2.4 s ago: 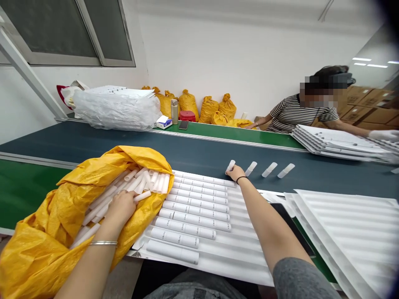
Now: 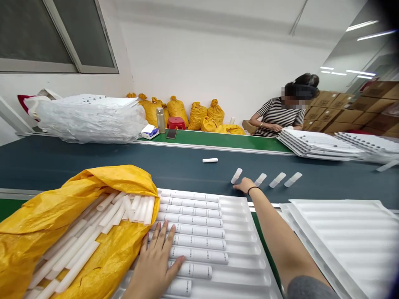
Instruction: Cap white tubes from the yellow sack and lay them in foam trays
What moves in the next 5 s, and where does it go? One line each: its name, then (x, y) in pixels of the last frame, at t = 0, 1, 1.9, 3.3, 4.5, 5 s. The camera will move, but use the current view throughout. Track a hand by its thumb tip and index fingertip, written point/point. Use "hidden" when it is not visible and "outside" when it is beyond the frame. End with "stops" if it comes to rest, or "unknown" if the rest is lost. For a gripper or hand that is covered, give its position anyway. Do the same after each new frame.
white tube: (210, 160) (205, 156) (242, 188) stops
left hand: (178, 257)/(174, 228) (177, 259)/(176, 228) (171, 265)/(171, 238) (162, 268)/(158, 246) (145, 267)/(146, 238) (108, 216)/(113, 204)
right hand: (234, 185)/(239, 187) (210, 156)/(212, 154) (218, 181)/(221, 177) (206, 253)/(198, 237) (210, 179)/(211, 178) (217, 194)/(217, 198)

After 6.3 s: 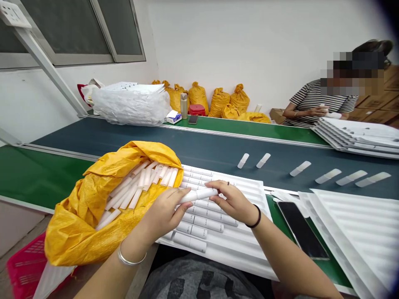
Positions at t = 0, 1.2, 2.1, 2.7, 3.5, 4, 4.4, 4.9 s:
white tube: (193, 195) (233, 161) (265, 171) stops
white tube: hidden (143, 172) (178, 185) hidden hidden (224, 168) (233, 165) (240, 167)
white tube: hidden hidden hidden hidden hidden hidden (141, 177) (161, 185)
white tube cap: hidden hidden (219, 190) (211, 195) (212, 202) hidden hidden hidden
left hand: (189, 205)/(192, 191) (146, 175)/(143, 169) (183, 193)/(169, 173) (192, 202)/(189, 192) (188, 210)/(199, 198) (156, 187)/(158, 175) (142, 185)/(146, 186) (164, 188)/(157, 180)
right hand: (212, 198)/(204, 185) (228, 166)/(228, 165) (220, 191)/(218, 186) (219, 201)/(210, 189) (215, 203)/(208, 196) (222, 173)/(222, 170) (233, 170)/(237, 171) (229, 192)/(226, 187)

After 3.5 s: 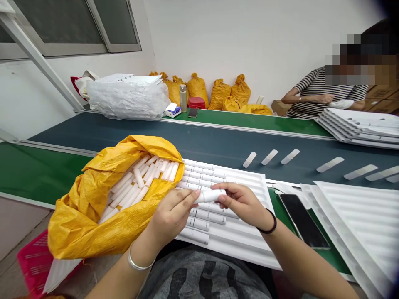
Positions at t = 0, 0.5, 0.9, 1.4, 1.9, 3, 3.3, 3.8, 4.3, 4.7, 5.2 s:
white tube: hidden (227, 160) (236, 158) (276, 164) stops
white tube: hidden hidden (141, 171) (161, 179) (194, 207) (232, 158) (238, 159) stops
white tube: hidden hidden hidden hidden hidden (144, 192) (151, 177) (191, 189) (189, 209) (177, 214) (227, 159)
white tube cap: hidden hidden hidden (230, 179) (215, 194) hidden hidden hidden hidden hidden hidden
white tube cap: hidden hidden hidden hidden hidden (232, 190) (231, 188) (216, 193) (217, 194) (207, 201) hidden
left hand: (191, 203)/(202, 192) (158, 181)/(159, 170) (143, 180)/(147, 181) (165, 182)/(158, 174) (192, 205)/(193, 193) (143, 193)/(142, 195) (153, 182)/(151, 176) (188, 195)/(182, 185) (193, 207)/(197, 196) (191, 213)/(198, 198) (137, 198)/(134, 199)
right hand: (218, 196)/(211, 190) (224, 166)/(224, 163) (235, 163)/(239, 164) (231, 185)/(228, 181) (226, 196)/(215, 189) (230, 163)/(234, 163) (236, 184)/(234, 182) (222, 196)/(216, 187) (224, 197)/(214, 187) (209, 206)/(201, 197) (225, 159)/(229, 161)

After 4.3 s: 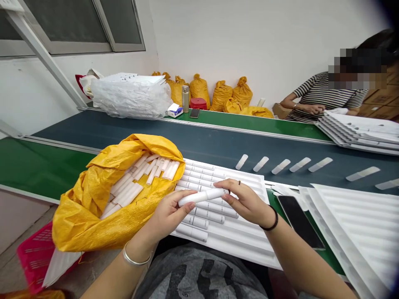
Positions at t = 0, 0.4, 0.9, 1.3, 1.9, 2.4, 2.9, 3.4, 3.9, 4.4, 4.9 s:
white tube: (195, 199) (184, 202) (228, 159) (239, 159) stops
white tube: hidden hidden (135, 188) (147, 186) (181, 187) (178, 191) (186, 189) (192, 200) (225, 174) (244, 158) (244, 158)
white tube: hidden hidden hidden hidden hidden hidden hidden hidden (141, 186) (170, 185) (193, 194)
white tube cap: (216, 193) (207, 199) hidden hidden hidden hidden hidden hidden hidden hidden hidden
white tube cap: hidden hidden (231, 197) (230, 196) (209, 197) (210, 200) (210, 203) (206, 218) hidden hidden hidden
white tube cap: hidden hidden hidden hidden hidden hidden hidden hidden (231, 204) (233, 204) (218, 199)
left hand: (194, 204)/(197, 194) (191, 210)/(198, 196) (139, 196)/(136, 196) (147, 192)/(147, 187) (182, 192)/(171, 172) (187, 209)/(191, 198) (182, 210)/(191, 198) (182, 215)/(194, 203) (139, 193)/(139, 188) (174, 193)/(170, 183) (187, 198)/(182, 190)
right hand: (224, 196)/(214, 186) (209, 204)/(201, 195) (225, 160)/(229, 161) (234, 193)/(232, 193) (210, 200)/(205, 193) (217, 203)/(209, 193) (214, 204)/(208, 198) (199, 218)/(197, 212) unknown

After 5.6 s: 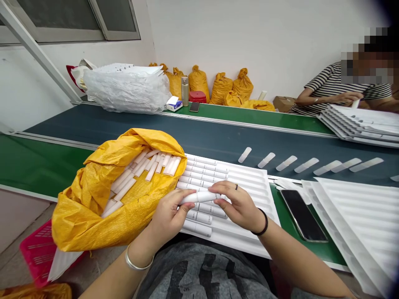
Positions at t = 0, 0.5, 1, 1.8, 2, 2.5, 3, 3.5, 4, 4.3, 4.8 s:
white tube: hidden (231, 149) (256, 153) stops
white tube: hidden (152, 163) (147, 172) (213, 200) (209, 196) (192, 199) (228, 151) (235, 152) stops
white tube: hidden hidden hidden hidden hidden hidden (133, 186) (173, 181) (184, 186) (183, 187) (187, 191)
white tube cap: hidden hidden hidden (214, 206) (217, 198) (207, 199) hidden hidden hidden hidden hidden
white tube cap: hidden hidden hidden hidden hidden hidden hidden (214, 169) (206, 183) (205, 183) (195, 190)
left hand: (192, 203)/(196, 193) (156, 169)/(155, 165) (145, 180)/(147, 175) (199, 210)/(206, 195) (194, 206)/(197, 193) (188, 207)/(191, 196) (132, 190)/(129, 188) (172, 186)/(171, 178) (182, 194)/(183, 180) (179, 194)/(182, 183) (180, 199)/(184, 183)
right hand: (218, 201)/(209, 191) (225, 154)/(226, 152) (234, 178)/(233, 179) (225, 209)/(213, 200) (227, 202)/(218, 191) (212, 204)/(205, 194) (225, 158)/(229, 158) (217, 173)/(215, 168) (211, 187)/(204, 178) (209, 185)/(204, 178) (198, 193)/(196, 185)

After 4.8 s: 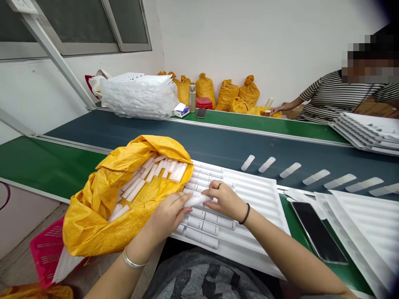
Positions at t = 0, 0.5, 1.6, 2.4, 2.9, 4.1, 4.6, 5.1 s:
white tube: (195, 199) (234, 157) (255, 160) stops
white tube: hidden (146, 185) (219, 185) (230, 157) (234, 160) stops
white tube: hidden hidden hidden (138, 181) (170, 180) (190, 191) (191, 196) (194, 200)
white tube cap: hidden hidden hidden hidden (207, 167) (214, 187) (209, 199) (206, 199)
left hand: (187, 207)/(191, 191) (143, 190)/(143, 186) (189, 200)/(194, 183) (140, 185)/(140, 180) (171, 181)/(171, 176) (189, 199)/(195, 185) (188, 203)/(194, 190) (191, 209)/(195, 188)
right hand: (205, 201)/(203, 193) (232, 162)/(237, 163) (216, 197)/(208, 186) (226, 162)/(227, 161) (208, 166)/(209, 165) (218, 192)/(213, 181) (206, 206)/(201, 187) (213, 206)/(204, 197)

